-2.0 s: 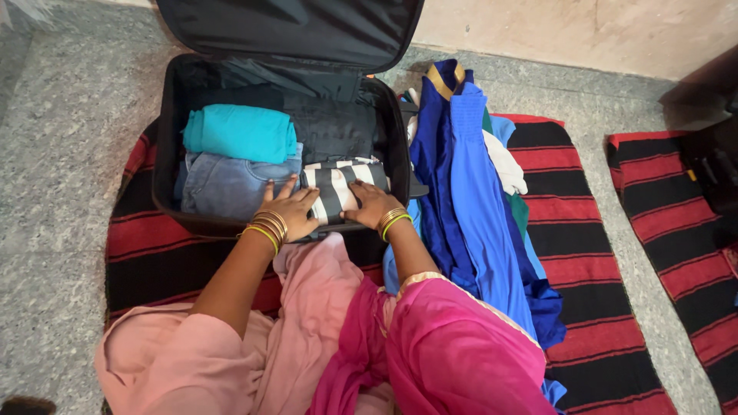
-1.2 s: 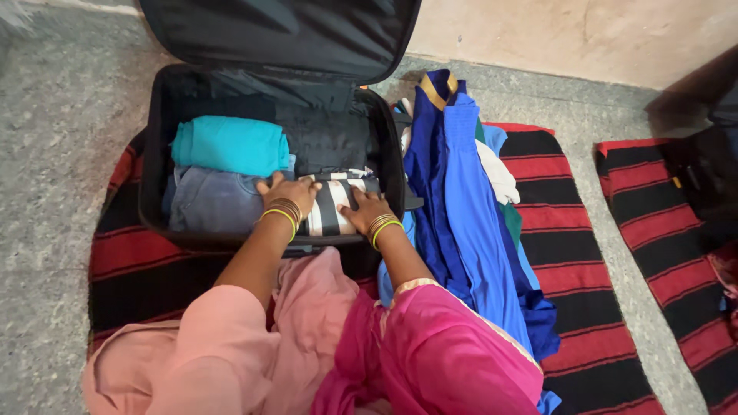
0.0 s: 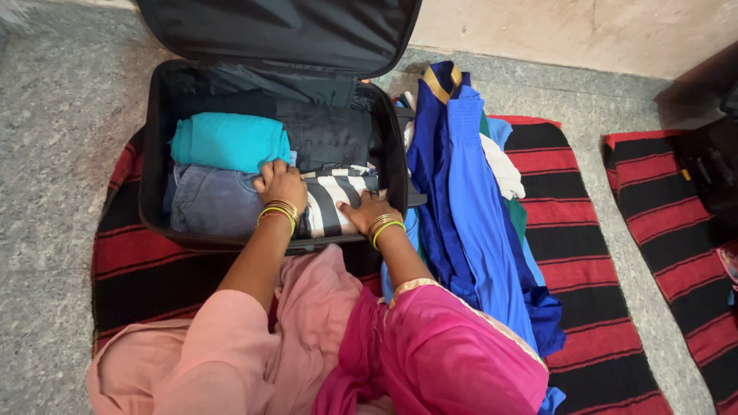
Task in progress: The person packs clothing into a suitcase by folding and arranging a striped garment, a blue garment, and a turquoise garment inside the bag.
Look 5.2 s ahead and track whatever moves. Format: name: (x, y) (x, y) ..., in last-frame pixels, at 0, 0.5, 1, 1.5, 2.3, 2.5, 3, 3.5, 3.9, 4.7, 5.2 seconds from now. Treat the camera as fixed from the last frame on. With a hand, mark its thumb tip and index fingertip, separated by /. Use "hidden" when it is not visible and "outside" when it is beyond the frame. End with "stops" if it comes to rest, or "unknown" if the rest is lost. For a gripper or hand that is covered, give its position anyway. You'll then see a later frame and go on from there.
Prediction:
left hand: (299, 179)/(296, 175) (334, 195)/(325, 169) (331, 196)/(318, 172) (333, 201)/(333, 177) (332, 198)/(321, 174) (329, 190)/(319, 166) (332, 196)/(322, 172) (336, 196)/(331, 172) (334, 194)/(320, 166) (330, 200)/(325, 175) (331, 199)/(325, 174)
right hand: (338, 203)/(367, 190) (337, 197)/(368, 170) (336, 198)/(368, 181) (332, 200)/(362, 176) (335, 201)/(367, 176) (336, 203)/(357, 174) (332, 203)/(365, 181) (335, 201)/(372, 187) (333, 199)/(372, 184) (343, 202)/(362, 194) (346, 191)/(368, 177)

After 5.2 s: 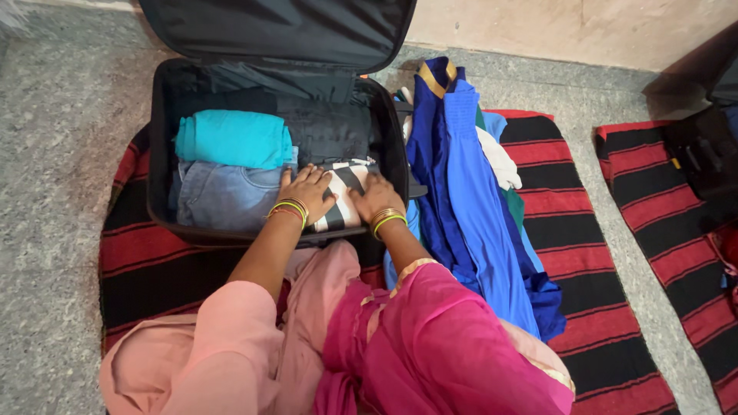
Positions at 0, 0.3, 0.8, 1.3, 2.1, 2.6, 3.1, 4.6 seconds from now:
left hand: (334, 196)/(328, 172) (339, 190)/(329, 163) (338, 210)/(333, 175) (339, 208)/(329, 174) (338, 212)/(332, 176) (303, 182)/(292, 158) (306, 217)/(295, 182) (333, 201)/(310, 178)
right hand: (350, 188)/(370, 174) (361, 183)/(371, 177) (350, 186)/(371, 169) (344, 197)/(364, 179) (343, 199)/(365, 181) (343, 200)/(364, 182) (344, 203)/(364, 183) (342, 207)/(363, 184)

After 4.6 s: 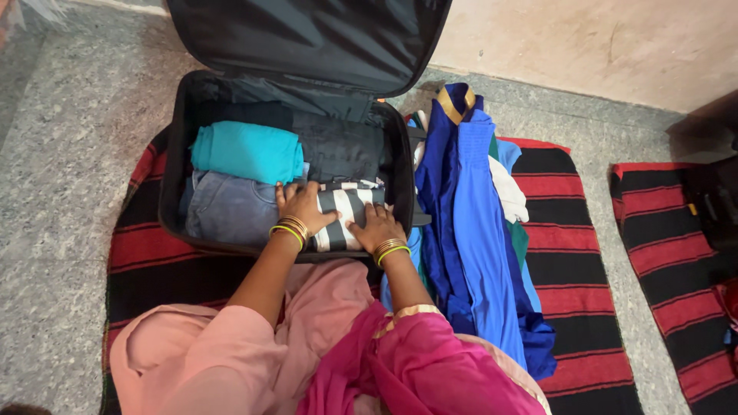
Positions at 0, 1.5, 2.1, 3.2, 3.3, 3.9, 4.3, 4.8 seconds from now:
left hand: (339, 216)/(319, 191) (338, 209)/(318, 190) (332, 203)/(317, 189) (331, 197)/(317, 188) (331, 197)/(317, 187) (340, 216)/(322, 188) (343, 223)/(340, 193) (338, 236)/(346, 216)
right hand: (347, 223)/(370, 202) (347, 225)/(369, 205) (348, 225)/(370, 206) (349, 224)/(369, 207) (349, 224)/(369, 208) (349, 225)/(372, 198) (362, 221)/(370, 181) (358, 224)/(368, 200)

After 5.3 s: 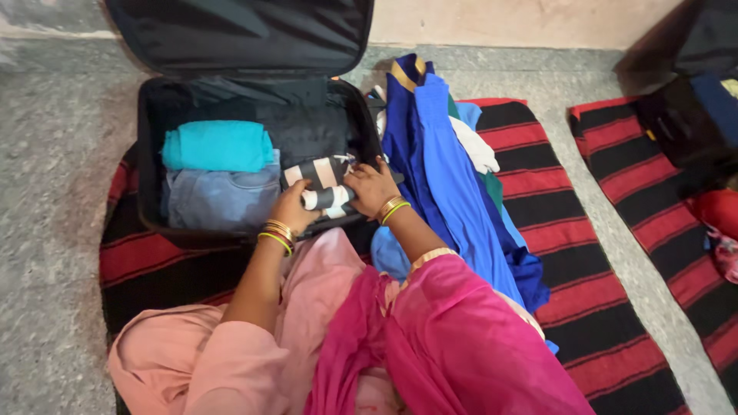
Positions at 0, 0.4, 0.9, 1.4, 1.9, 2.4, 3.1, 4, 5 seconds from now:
grey and white striped garment: (323, 189) (327, 189) (333, 204) (334, 208) (332, 203) (332, 202) (332, 218) (337, 230) (338, 242)
left hand: (320, 212)/(311, 183) (321, 209)/(323, 191) (311, 238)/(320, 229) (300, 248)/(315, 227) (316, 235)/(308, 203) (316, 238)/(312, 226) (317, 279)/(327, 267) (329, 287)/(319, 251) (328, 352)/(342, 316)
right hand: (354, 200)/(347, 182) (367, 205)/(357, 186) (380, 232)/(368, 220) (371, 258)/(364, 229) (370, 234)/(393, 197) (372, 238)/(376, 221) (384, 272)/(368, 258) (365, 274)/(359, 242) (394, 324)/(380, 311)

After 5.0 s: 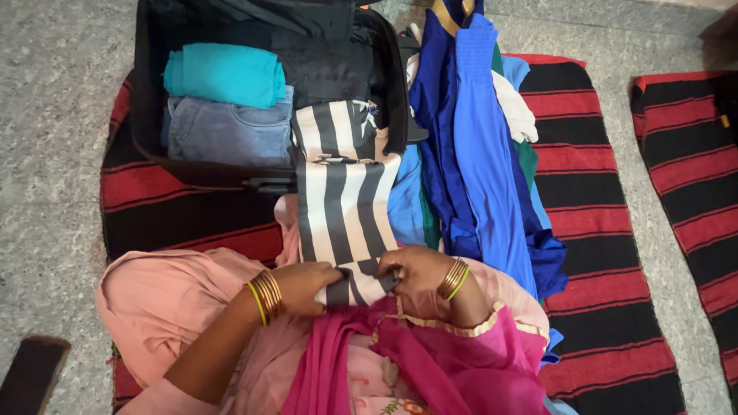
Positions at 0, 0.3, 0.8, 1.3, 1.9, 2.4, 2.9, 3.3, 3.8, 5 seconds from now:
grey and white striped garment: (345, 201) (347, 215) stops
left hand: (322, 310)/(341, 276) (331, 328)/(344, 299) (337, 315)/(342, 290) (338, 298)/(333, 275) (339, 311)/(342, 287) (336, 311)/(346, 282) (343, 328)/(340, 313) (342, 326)/(352, 301) (339, 321)/(347, 297) (344, 305)/(340, 272)
right hand: (393, 291)/(380, 276) (382, 302)/(389, 299) (385, 298)/(385, 283) (385, 287)/(385, 261) (388, 298)/(385, 281) (392, 290)/(388, 273) (392, 291)/(381, 273) (396, 298)/(392, 279) (395, 298)/(395, 280) (387, 283)/(396, 254)

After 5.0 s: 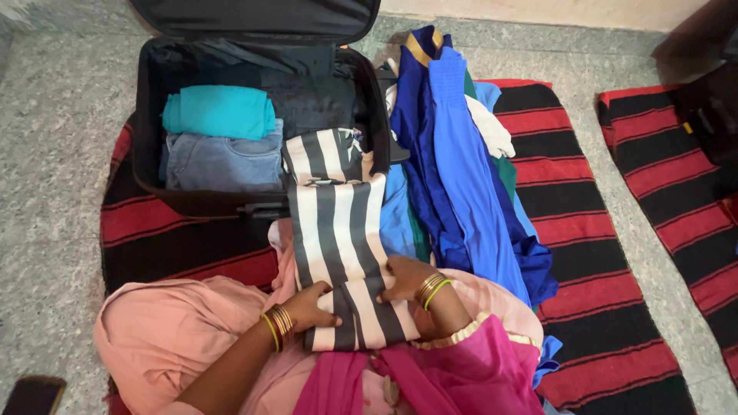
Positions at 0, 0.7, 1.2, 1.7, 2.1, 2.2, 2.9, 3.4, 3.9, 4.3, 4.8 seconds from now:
left hand: (339, 324)/(334, 291) (342, 329)/(345, 308) (334, 297)/(332, 282) (334, 301)/(331, 285) (339, 327)/(341, 310) (339, 341)/(341, 323) (333, 318)/(332, 298) (334, 355)/(343, 336) (334, 342)/(337, 323) (332, 317)/(331, 295) (334, 303)/(335, 283)
right hand: (380, 299)/(388, 270) (368, 322)/(362, 310) (379, 305)/(369, 274) (385, 294)/(373, 274) (389, 318)/(374, 296) (394, 323)/(378, 316) (386, 308)/(382, 296) (397, 338)/(382, 329) (386, 330)/(376, 317) (378, 305)/(372, 292) (381, 285)/(379, 270)

